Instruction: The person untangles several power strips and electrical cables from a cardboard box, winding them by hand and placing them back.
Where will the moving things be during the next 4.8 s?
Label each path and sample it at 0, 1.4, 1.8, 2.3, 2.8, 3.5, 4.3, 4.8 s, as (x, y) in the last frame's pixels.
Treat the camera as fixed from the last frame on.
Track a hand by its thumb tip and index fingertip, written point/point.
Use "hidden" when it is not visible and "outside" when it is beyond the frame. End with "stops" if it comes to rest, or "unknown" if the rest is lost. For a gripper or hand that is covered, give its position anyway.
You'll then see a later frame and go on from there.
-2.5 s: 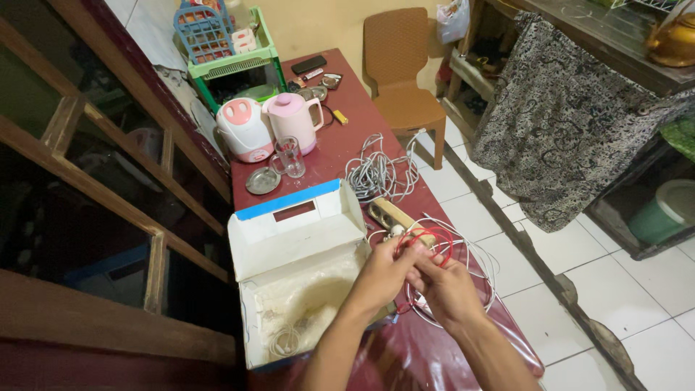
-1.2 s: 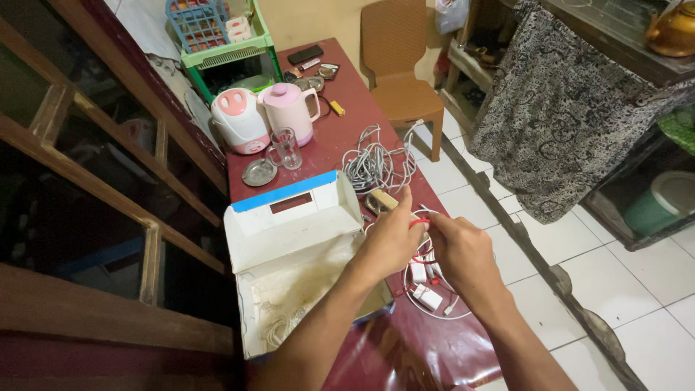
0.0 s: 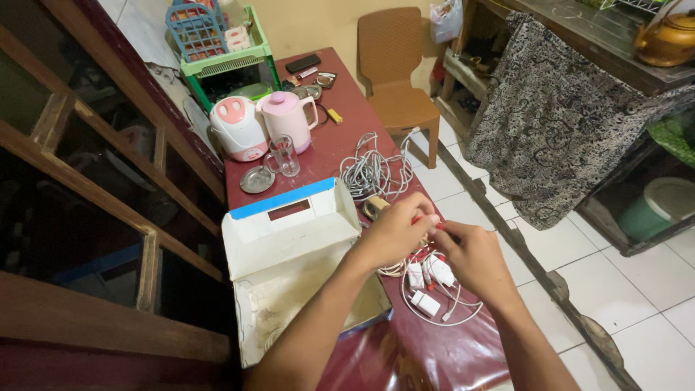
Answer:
red cable: (428, 226) (428, 231) (437, 226) (436, 225) (426, 237) (426, 226) (423, 244) (425, 228)
left hand: (433, 220)/(429, 221) (422, 219)/(415, 227) (401, 213)/(415, 213) (402, 233)/(412, 234) (409, 238)/(420, 238) (421, 224)/(418, 220) (431, 223)/(428, 224) (420, 230)/(424, 225)
right hand: (434, 232)/(435, 233) (423, 248)/(426, 257) (436, 237)/(424, 241) (437, 236)/(428, 244) (415, 251)/(405, 262) (427, 235)/(428, 228) (423, 239)/(427, 229) (438, 225)/(426, 228)

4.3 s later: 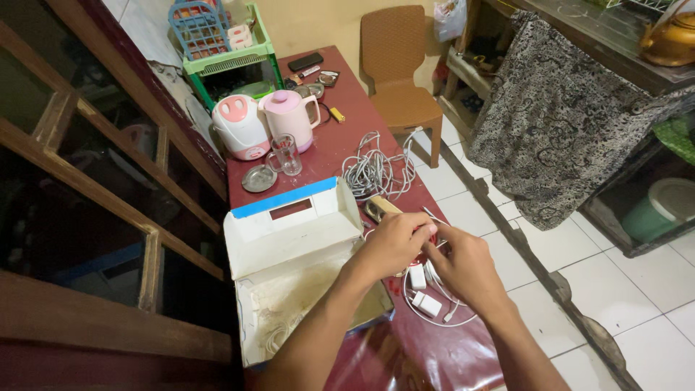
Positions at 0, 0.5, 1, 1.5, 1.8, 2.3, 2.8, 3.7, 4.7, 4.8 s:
red cable: (426, 245) (428, 229) (418, 233) (423, 235) (416, 247) (421, 226) (410, 219) (405, 243) (414, 257) (413, 258)
left hand: (434, 225)/(431, 226) (423, 232)/(426, 226) (410, 220)/(417, 224) (416, 225)/(412, 229) (419, 234)/(414, 243) (410, 224)/(420, 233) (389, 206)/(403, 222) (392, 231)/(402, 239) (400, 244)/(417, 241) (397, 242)/(416, 242)
right hand: (426, 241)/(430, 230) (441, 227)/(429, 229) (420, 242)/(410, 243) (413, 245)/(405, 239) (418, 244)/(423, 246) (433, 228)/(419, 229) (399, 260)/(404, 237) (416, 253)/(415, 238) (416, 271)/(402, 226) (423, 274)/(409, 231)

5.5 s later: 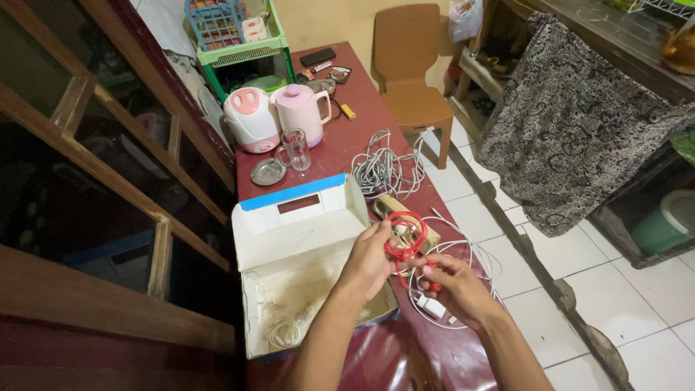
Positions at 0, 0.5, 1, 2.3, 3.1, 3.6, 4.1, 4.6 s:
red cable: (404, 236) (394, 235) (407, 235) (397, 252) (390, 260) (387, 264) (376, 266) (325, 289)
left hand: (385, 221)/(399, 230) (380, 223)/(390, 234) (397, 230)/(409, 238) (384, 239)/(395, 242) (376, 255)/(379, 258) (373, 265)/(380, 261) (364, 266)/(363, 253) (311, 290)/(308, 287)
right hand: (426, 268)/(417, 265) (445, 260)/(438, 247) (408, 250)/(415, 233) (416, 256)/(408, 251) (407, 263)/(396, 261) (405, 262)/(394, 260) (397, 265)/(387, 265) (341, 284)/(337, 286)

